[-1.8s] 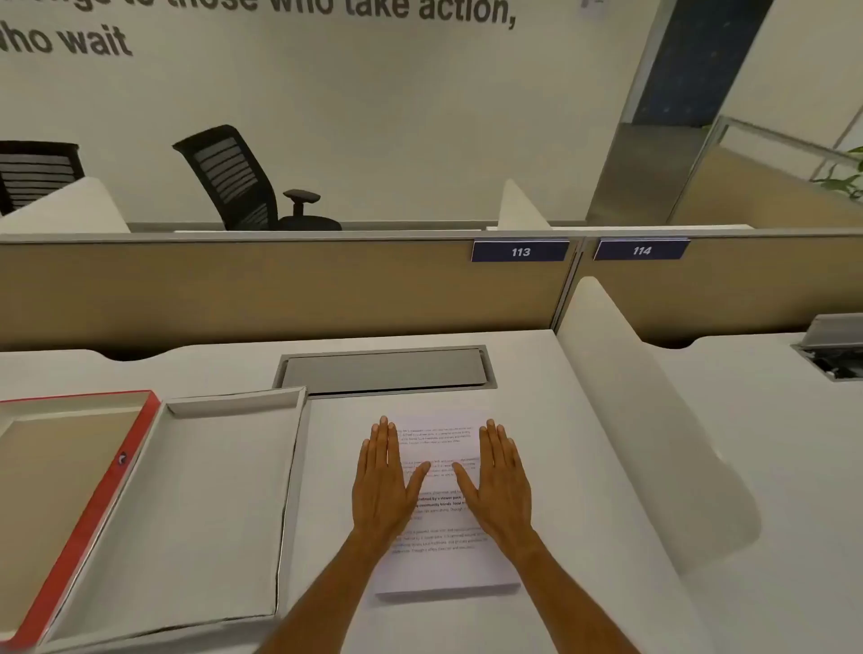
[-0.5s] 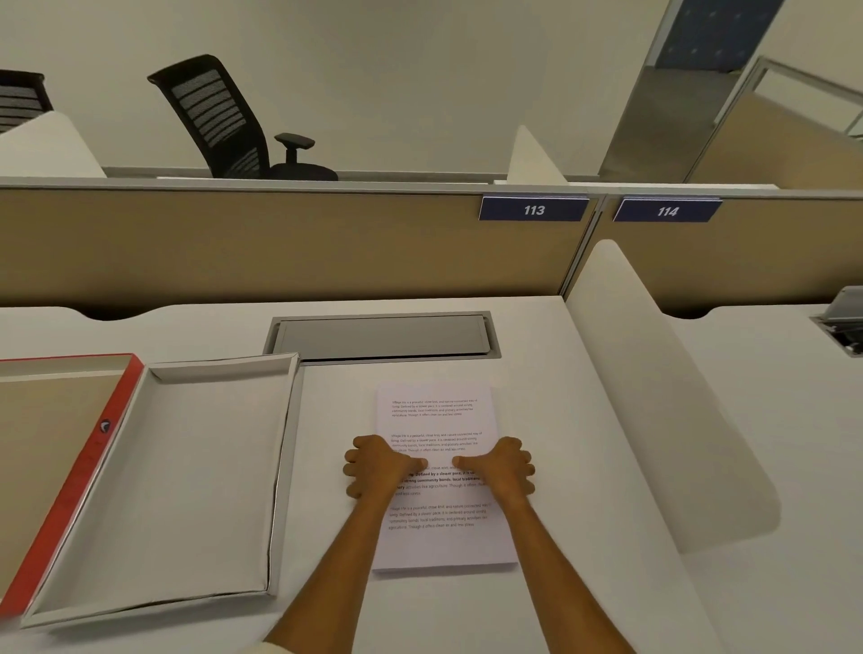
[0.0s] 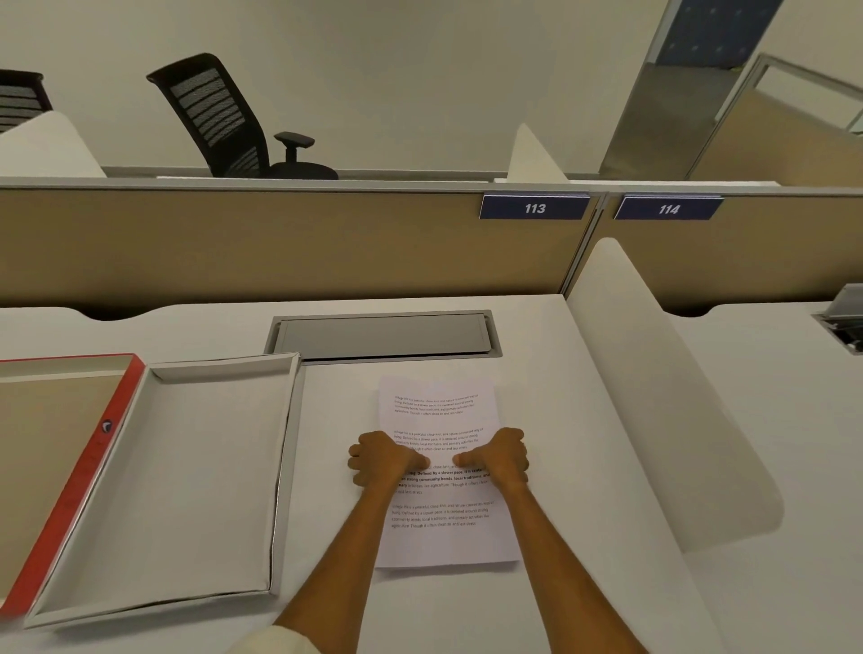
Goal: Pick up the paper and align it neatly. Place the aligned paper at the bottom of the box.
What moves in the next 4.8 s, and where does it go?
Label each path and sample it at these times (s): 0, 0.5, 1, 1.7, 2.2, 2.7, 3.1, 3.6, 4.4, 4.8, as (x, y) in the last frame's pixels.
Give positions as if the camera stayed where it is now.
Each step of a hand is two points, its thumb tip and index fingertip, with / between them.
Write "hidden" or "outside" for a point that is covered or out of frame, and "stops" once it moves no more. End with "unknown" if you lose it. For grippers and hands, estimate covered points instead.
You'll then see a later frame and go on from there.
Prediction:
stack of printed paper: (442, 468) (443, 467) (445, 445) (465, 431) (461, 436) (460, 437) (460, 427) (437, 434) (286, 460) (212, 463)
left hand: (431, 462)/(380, 449) (435, 462)/(393, 449) (432, 442)/(387, 425) (436, 432)/(399, 410) (437, 448)/(391, 412) (435, 444)/(390, 412) (437, 431)/(393, 409) (424, 420)/(377, 400) (284, 447)/(244, 426) (212, 450)/(174, 434)
right hand: (451, 459)/(500, 446) (449, 458)/(479, 450) (462, 434)/(500, 416) (476, 434)/(528, 411) (477, 438)/(528, 404) (472, 443)/(529, 410) (467, 433)/(525, 412) (449, 419)/(497, 406) (304, 445)/(359, 421) (234, 448)/(292, 422)

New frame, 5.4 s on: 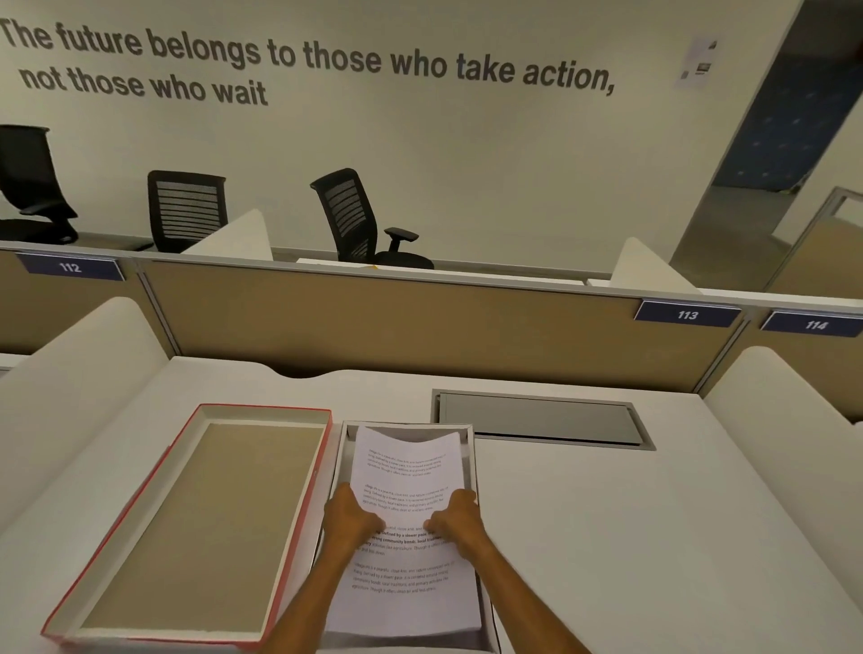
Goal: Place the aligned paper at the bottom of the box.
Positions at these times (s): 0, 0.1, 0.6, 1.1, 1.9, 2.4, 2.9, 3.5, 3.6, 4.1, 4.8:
left hand: (386, 526)/(368, 503) (383, 528)/(368, 506) (379, 526)/(368, 502) (381, 529)/(363, 500) (385, 529)/(356, 507) (384, 526)/(355, 507) (414, 566)/(405, 563) (428, 591)/(410, 579) (426, 592)/(408, 578) (424, 597)/(407, 577) (387, 579)/(391, 574)
right hand: (424, 527)/(441, 508) (426, 528)/(434, 513) (430, 524)/(439, 503) (442, 527)/(441, 519) (440, 541)/(454, 516) (444, 545)/(455, 519) (433, 462)/(439, 437) (419, 439)/(412, 441) (420, 438)/(413, 441) (420, 439)/(409, 443) (425, 437)/(410, 430)

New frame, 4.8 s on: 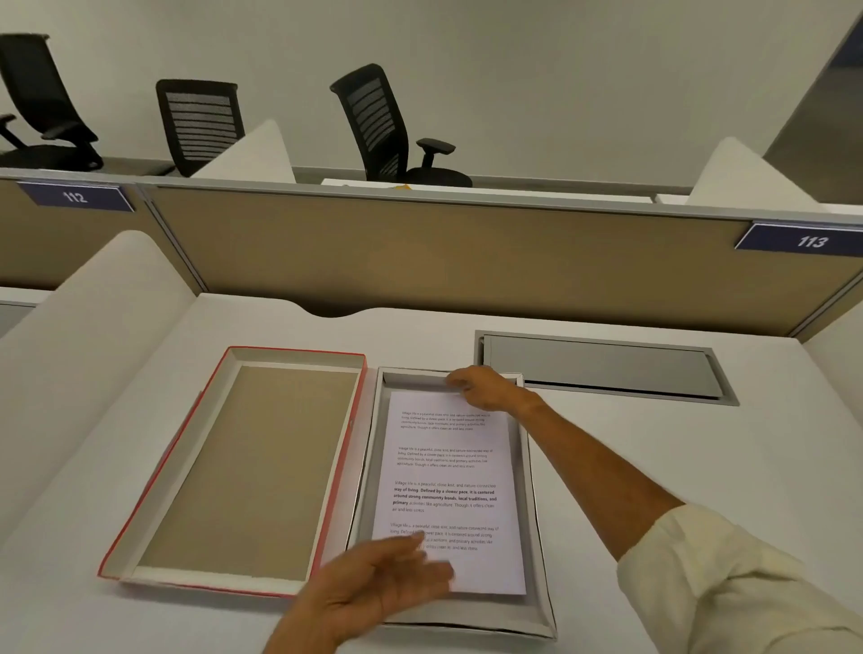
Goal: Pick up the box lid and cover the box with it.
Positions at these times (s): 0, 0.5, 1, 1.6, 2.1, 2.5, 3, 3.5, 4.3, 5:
red box lid: (252, 467) (252, 467) (256, 467) (222, 461) (231, 473) (232, 473) (321, 442) (421, 474) (447, 488) (446, 490)
left hand: (430, 561)/(434, 545) (217, 461)/(204, 432) (171, 504)/(148, 471) (85, 489)/(100, 445) (150, 465)/(137, 435) (173, 445)/(170, 415) (258, 456)/(294, 470) (335, 453)/(328, 423) (371, 472)/(351, 439) (371, 477)/(352, 449)
right hand: (469, 391)/(451, 383) (342, 465)/(357, 423) (315, 515)/(324, 470) (256, 468)/(280, 437) (167, 395)/(177, 397) (227, 400)/(226, 392) (381, 392)/(380, 356) (520, 445)/(533, 423) (535, 470)/(545, 450) (527, 472)/(536, 450)

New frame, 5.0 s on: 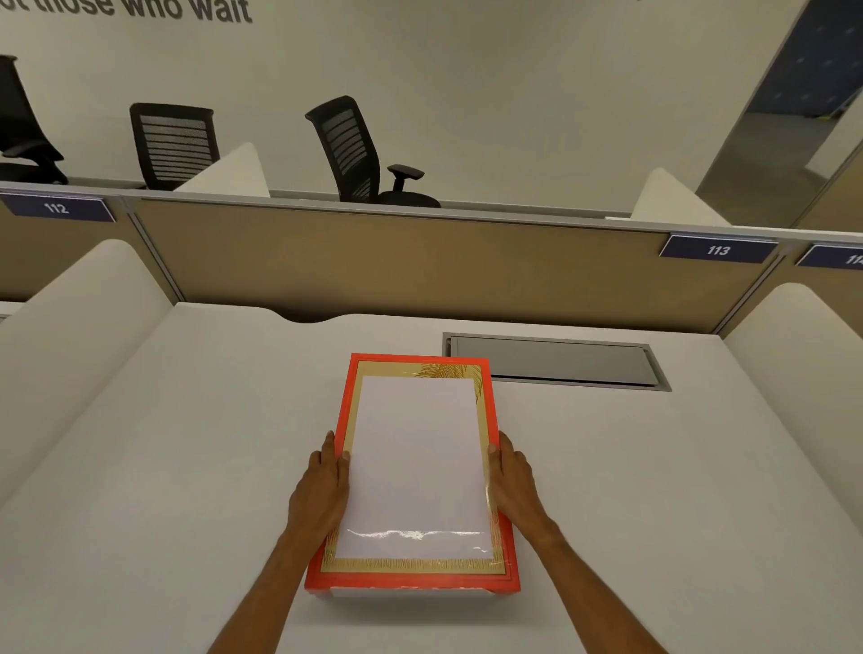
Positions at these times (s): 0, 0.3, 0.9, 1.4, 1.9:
left hand: (349, 456)/(330, 434) (374, 444)/(350, 413) (394, 453)/(374, 418) (395, 457)/(374, 421) (401, 456)/(377, 418)
right hand: (488, 446)/(497, 430) (462, 442)/(488, 408) (442, 459)/(470, 422) stops

